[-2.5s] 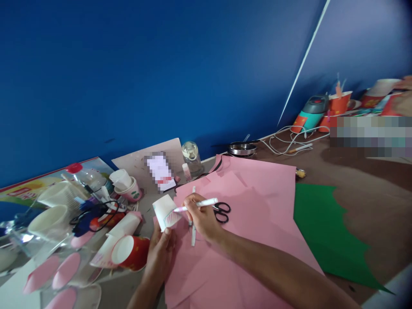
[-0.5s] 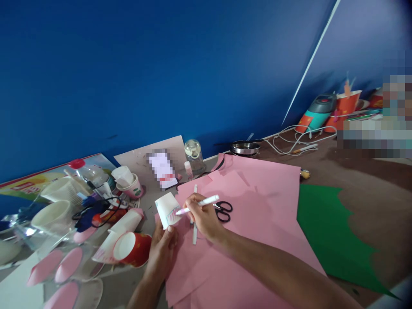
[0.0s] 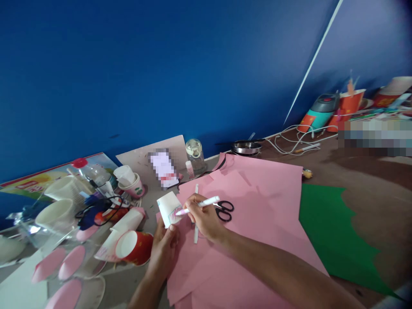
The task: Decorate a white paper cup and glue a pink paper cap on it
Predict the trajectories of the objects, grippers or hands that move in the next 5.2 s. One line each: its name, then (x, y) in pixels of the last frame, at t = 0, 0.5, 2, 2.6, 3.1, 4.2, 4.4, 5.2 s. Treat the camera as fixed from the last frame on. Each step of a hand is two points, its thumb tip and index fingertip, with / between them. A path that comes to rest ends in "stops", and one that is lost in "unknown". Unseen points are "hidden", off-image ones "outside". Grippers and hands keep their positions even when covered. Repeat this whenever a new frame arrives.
right hand: (186, 199)/(189, 211) (185, 200)/(189, 213) (182, 208)/(185, 219) (188, 196)/(193, 208) (187, 197)/(188, 208) (183, 203)/(185, 213) (184, 202)/(185, 212) (187, 197)/(188, 208)

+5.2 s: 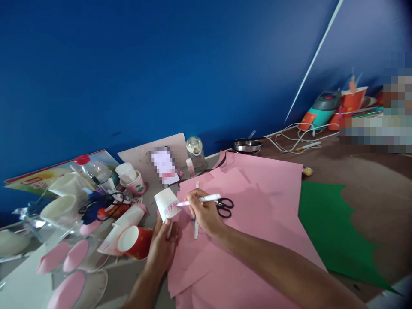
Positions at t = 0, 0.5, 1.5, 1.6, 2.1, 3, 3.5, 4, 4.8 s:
white marker with pink tip: (199, 200) (199, 199) (195, 205) (196, 205) (199, 198) (193, 209) (195, 205) (198, 198) (194, 208)
right hand: (187, 193)/(189, 204) (189, 193)/(191, 203) (182, 200)/(184, 210) (183, 199)/(185, 210) (187, 192)/(192, 204) (179, 204)/(179, 214) (183, 200)/(185, 211) (187, 195)/(191, 205) (179, 204)/(180, 214)

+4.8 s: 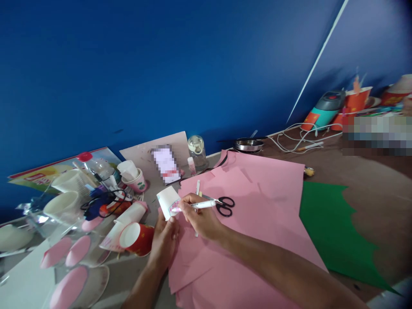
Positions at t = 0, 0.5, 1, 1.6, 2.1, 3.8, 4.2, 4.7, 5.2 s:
white marker with pink tip: (195, 206) (192, 210) (197, 198) (205, 189) (199, 197) (195, 204) (195, 206) (195, 204) (191, 208)
left hand: (175, 214)/(175, 215) (176, 213)/(174, 217) (173, 213)/(173, 217) (173, 213)/(171, 218) (174, 216)/(172, 212) (174, 215)/(176, 204) (173, 214)/(172, 199) (173, 213)/(178, 202) (175, 214)/(177, 204)
right hand: (181, 202)/(182, 212) (179, 206)/(178, 214) (186, 195)/(189, 205) (194, 184)/(195, 192) (188, 192)/(184, 186) (190, 203)/(185, 193) (190, 205)/(185, 194) (190, 204)/(185, 194) (188, 210)/(181, 198)

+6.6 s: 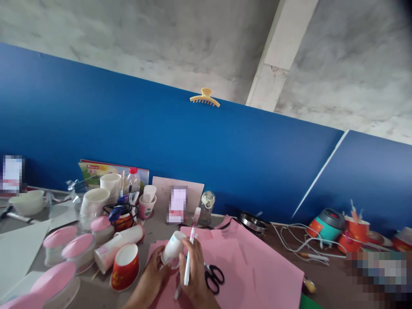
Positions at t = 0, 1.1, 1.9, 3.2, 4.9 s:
white marker with pink tip: (190, 257) (190, 251) (188, 250) (193, 260) (187, 276)
small white marker cap: hidden (168, 274) (174, 274) (165, 258) (167, 264)
left hand: (175, 259)/(169, 247) (174, 284)/(180, 268) (181, 277)/(183, 268) (164, 251)/(162, 254) (169, 255)/(168, 270)
right hand: (184, 257)/(184, 241) (182, 255)/(187, 237) (182, 252)/(183, 237) (189, 254)/(184, 261) (180, 270)/(171, 269)

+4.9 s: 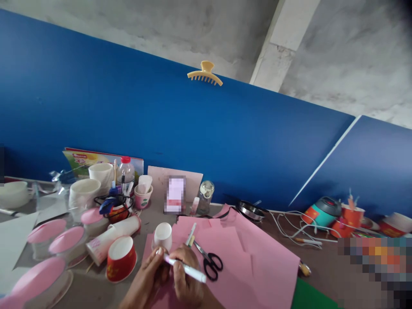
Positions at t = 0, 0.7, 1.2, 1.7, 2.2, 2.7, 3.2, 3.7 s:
white paper cup with pink drawing: (162, 237) (162, 237) (162, 237) (162, 237) (162, 238) (167, 238) (169, 247) (163, 241)
white marker with pink tip: (185, 268) (189, 282) (193, 267) (197, 255) (191, 240) (186, 239) (190, 239) (184, 237)
small white marker cap: (164, 256) (165, 264) (166, 269) (179, 236) (193, 217) (189, 218) stops
right hand: (177, 263)/(168, 261) (184, 273)/(170, 270) unknown

